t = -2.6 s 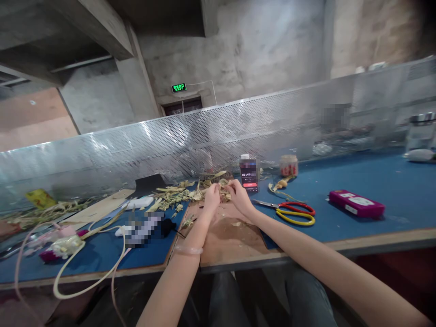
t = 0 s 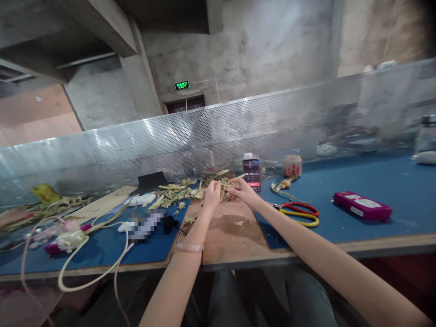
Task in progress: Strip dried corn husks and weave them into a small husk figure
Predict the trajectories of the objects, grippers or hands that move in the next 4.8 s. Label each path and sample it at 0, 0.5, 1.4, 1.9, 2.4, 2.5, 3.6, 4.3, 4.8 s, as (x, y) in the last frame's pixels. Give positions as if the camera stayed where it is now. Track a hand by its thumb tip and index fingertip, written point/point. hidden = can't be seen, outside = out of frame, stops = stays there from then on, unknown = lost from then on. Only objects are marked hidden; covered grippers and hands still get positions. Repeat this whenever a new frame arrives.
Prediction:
right hand: (228, 190)/(231, 184) (228, 190)/(230, 183) (233, 198)/(225, 183) (233, 198)/(225, 184) (232, 198)/(223, 185) (232, 198)/(224, 184) (232, 194)/(225, 180) (235, 195)/(226, 179) (237, 196)/(226, 182)

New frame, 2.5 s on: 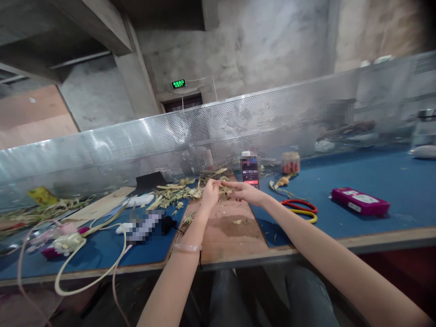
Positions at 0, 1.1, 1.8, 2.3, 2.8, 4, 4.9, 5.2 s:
right hand: (230, 197)/(221, 183) (230, 193)/(222, 179) (233, 194)/(224, 178) (235, 194)/(224, 181) (230, 190)/(226, 185) (229, 192)/(226, 189) (230, 188)/(229, 186) (230, 188)/(228, 186)

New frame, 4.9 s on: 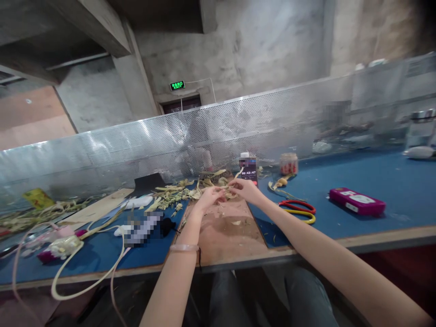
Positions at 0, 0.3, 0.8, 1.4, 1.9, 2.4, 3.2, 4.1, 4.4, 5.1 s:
right hand: (230, 189)/(228, 187) (229, 189)/(227, 187) (230, 189)/(226, 188) (232, 185)/(230, 185) (228, 192)/(222, 189) (228, 193)/(229, 169) (229, 195)/(226, 172) (231, 192)/(227, 176) (229, 192)/(230, 170) (230, 195)/(221, 184)

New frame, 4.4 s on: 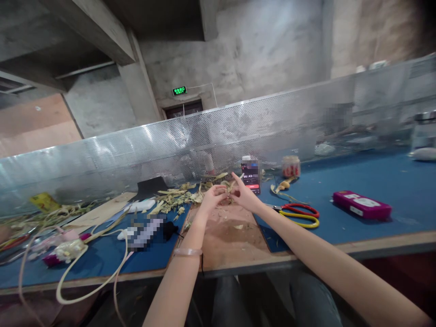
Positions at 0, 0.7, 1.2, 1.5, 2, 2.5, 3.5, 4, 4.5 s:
left hand: (229, 194)/(226, 188) (228, 194)/(223, 187) (228, 194)/(225, 188) (227, 194)/(224, 189) (227, 195)/(229, 191) (226, 192)/(227, 194) (220, 187)/(222, 190) (228, 191)/(229, 194) (230, 195)/(230, 195)
right hand: (232, 196)/(232, 173) (233, 198)/(223, 188) (232, 195)/(228, 193) (232, 195)/(229, 192) (232, 196)/(229, 194) (231, 201)/(225, 197) (230, 200)/(229, 189) (232, 199)/(228, 186) (232, 190)/(230, 191)

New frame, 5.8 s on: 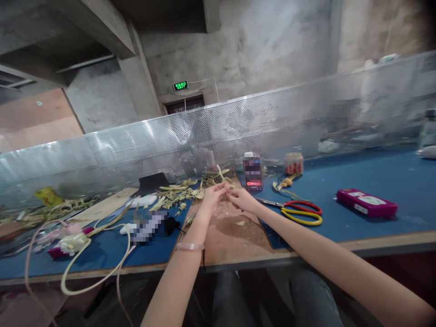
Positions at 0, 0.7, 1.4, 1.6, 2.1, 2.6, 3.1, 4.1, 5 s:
right hand: (228, 196)/(233, 203) (234, 201)/(235, 205) (233, 191)/(233, 193) (234, 191)/(233, 192) (233, 192)/(233, 193) (232, 192)/(232, 194) (232, 194)/(231, 195) (233, 196)/(235, 199) (232, 190)/(227, 189)

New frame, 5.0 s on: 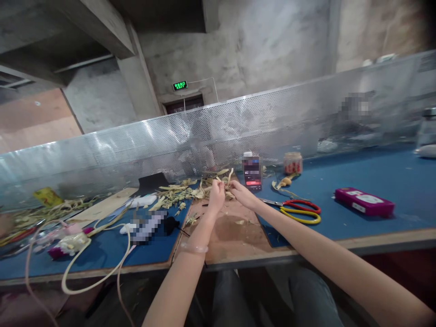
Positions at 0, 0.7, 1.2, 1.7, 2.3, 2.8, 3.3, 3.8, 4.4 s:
left hand: (223, 183)/(223, 186) (225, 183)/(226, 184) (227, 182)/(227, 185) (227, 182)/(227, 186) (225, 183)/(225, 186) (230, 184)/(229, 188) stops
right hand: (231, 190)/(227, 189) (231, 182)/(230, 184) (232, 182)/(229, 183) (231, 182)/(228, 183) (230, 183)/(230, 187) (232, 184)/(235, 188) (234, 181)/(235, 185) stops

